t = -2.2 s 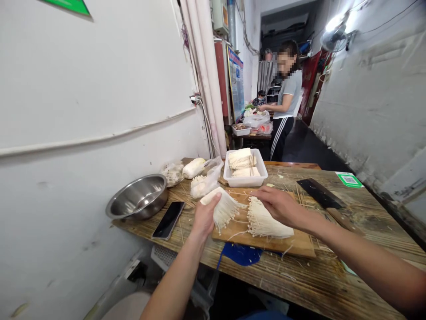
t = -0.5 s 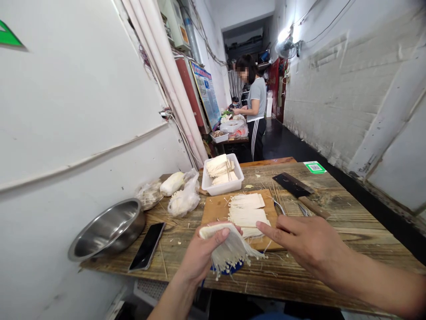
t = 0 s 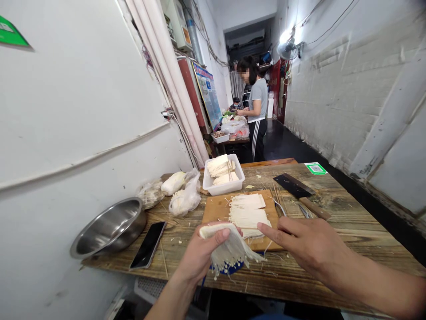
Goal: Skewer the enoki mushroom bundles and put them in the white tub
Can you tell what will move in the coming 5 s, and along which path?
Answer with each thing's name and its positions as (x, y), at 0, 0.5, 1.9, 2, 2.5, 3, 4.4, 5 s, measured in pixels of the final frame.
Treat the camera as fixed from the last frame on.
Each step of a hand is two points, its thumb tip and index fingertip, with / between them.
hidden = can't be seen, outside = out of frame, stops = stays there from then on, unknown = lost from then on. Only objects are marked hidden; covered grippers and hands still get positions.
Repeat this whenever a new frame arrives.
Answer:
enoki mushroom bundle: (230, 247) (230, 248) (239, 249) (239, 251) (243, 254) (243, 248) (251, 256) (253, 264)
bamboo skewer: (250, 228) (250, 229) (257, 232) (257, 232) (260, 234) (260, 232) (265, 234) (266, 239)
left hand: (229, 230)/(234, 227) (231, 232)/(234, 230) (247, 234)/(251, 233) (248, 235)/(252, 232) (248, 237)/(252, 237) (248, 234)/(250, 226) (250, 240)/(254, 240) (251, 242)/(255, 245)
right hand: (290, 236)/(259, 227) (289, 237)/(260, 227) (284, 237)/(263, 232) (283, 234)/(262, 231) (281, 237)/(263, 239) (277, 234)/(260, 234) (282, 238)/(264, 237) (273, 241)/(272, 251)

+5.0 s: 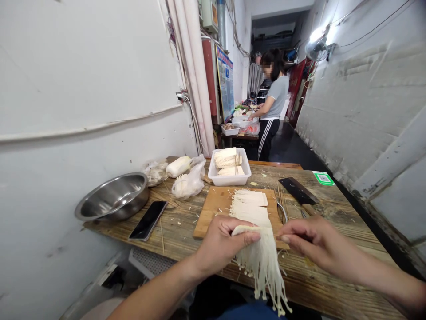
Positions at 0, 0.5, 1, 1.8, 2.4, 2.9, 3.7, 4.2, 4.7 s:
enoki mushroom bundle: (262, 258) (266, 246) (269, 262) (271, 256) (273, 256) (275, 260) (274, 266) (274, 262) (276, 267)
bamboo skewer: (276, 236) (284, 231) (286, 239) (291, 238) (291, 240) (296, 242) (286, 239) (291, 241) (289, 238)
left hand: (263, 237)/(264, 240) (260, 230)/(262, 228) (265, 238)/(267, 248) (267, 237)/(270, 239) (267, 241)/(269, 233) (266, 242)/(270, 244) (269, 242)/(273, 241) (265, 240)/(272, 243) (267, 242)/(273, 238)
right hand: (284, 240)/(280, 249) (298, 239)/(282, 232) (289, 243)/(288, 254) (302, 247)/(275, 239) (301, 248)/(275, 234) (305, 253)/(282, 244) (290, 246)/(274, 245) (294, 250)/(275, 246) (292, 246)/(276, 241)

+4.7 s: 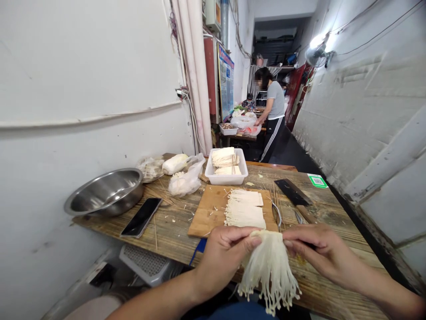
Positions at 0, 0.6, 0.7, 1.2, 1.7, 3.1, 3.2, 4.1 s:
enoki mushroom bundle: (270, 264) (270, 258) (271, 261) (274, 265) (267, 261) (262, 251) (264, 252) (255, 245)
bamboo skewer: (283, 236) (287, 238) (288, 239) (289, 240) (281, 242) (277, 239) (278, 238) (273, 235)
left hand: (262, 240)/(268, 236) (260, 238)/(267, 233) (261, 241)/(270, 237) (267, 246)/(275, 239) (267, 246)/(268, 242) (259, 217)/(263, 220) (255, 227)/(257, 216) (261, 232)/(255, 237)
right hand: (286, 244)/(271, 240) (293, 247)/(272, 241) (293, 247)/(273, 244) (294, 249)/(273, 245) (287, 250)/(269, 241) (284, 245)/(278, 255) (285, 243)/(279, 253) (280, 240)/(270, 240)

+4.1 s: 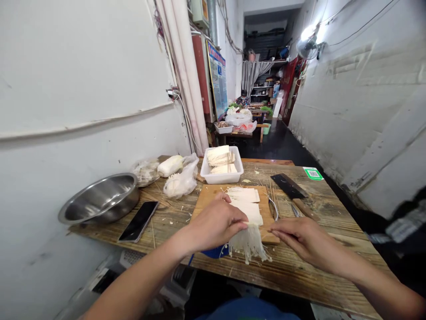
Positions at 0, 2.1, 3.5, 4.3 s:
enoki mushroom bundle: (248, 241) (251, 234) (235, 158) (208, 150)
bamboo skewer: (266, 229) (273, 220) (258, 159) (225, 156)
right hand: (273, 235)/(264, 235) (278, 225)/(267, 225) (263, 165)/(262, 166) (225, 155)/(225, 158)

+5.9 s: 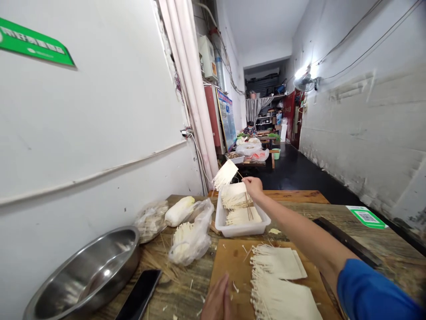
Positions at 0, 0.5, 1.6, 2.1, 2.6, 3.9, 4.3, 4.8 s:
enoki mushroom bundle: (226, 174) (235, 195) stops
bamboo skewer: (239, 173) (247, 193) hidden hidden hidden hidden hidden hidden
enoki mushroom bundle: (285, 300) (285, 300) (290, 304) (290, 304) (284, 300) (228, 265) (243, 296) outside
left hand: (224, 292)/(228, 275) (233, 299)/(238, 283) outside/(315, 292) outside/(309, 287) (302, 314)/(303, 283) (218, 256)/(223, 249) (236, 277)/(241, 268) (272, 313)/(273, 288)
right hand: (241, 180)/(242, 180) (245, 196)/(248, 195) (339, 294)/(342, 289) unknown

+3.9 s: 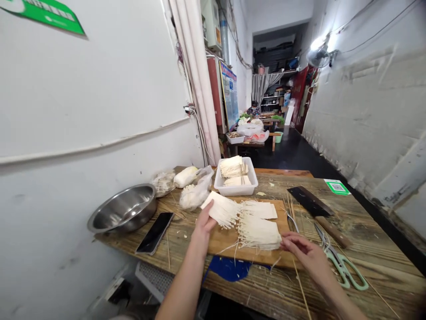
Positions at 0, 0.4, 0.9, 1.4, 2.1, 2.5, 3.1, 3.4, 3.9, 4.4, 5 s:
enoki mushroom bundle: (222, 210) (231, 223) (253, 236) (260, 245) (262, 245) (269, 249) (267, 250) (269, 253) (269, 256) (268, 258) (275, 262)
bamboo skewer: (298, 276) (315, 276) (318, 235) (358, 256) (369, 264) (377, 269) (381, 271) (385, 276) (374, 274) (353, 264) (352, 267)
left hand: (215, 200)/(218, 197) (226, 208)/(230, 204) (244, 216)/(247, 208) (254, 227)/(258, 221) (262, 232)/(263, 228) (264, 235)/(265, 232) (267, 238)/(266, 229) (273, 245)/(273, 236) (279, 248)/(278, 242) (273, 245)/(275, 238) (283, 253)/(284, 250)
right hand: (286, 242)/(284, 242) (288, 223)/(282, 215) (283, 219)/(276, 215) (289, 236)/(272, 226) (296, 245)/(280, 233) (302, 249)/(283, 236) (308, 251)/(287, 240) (306, 254)/(291, 249) (301, 253)/(286, 251) (314, 253)/(297, 249) (314, 260)/(299, 262)

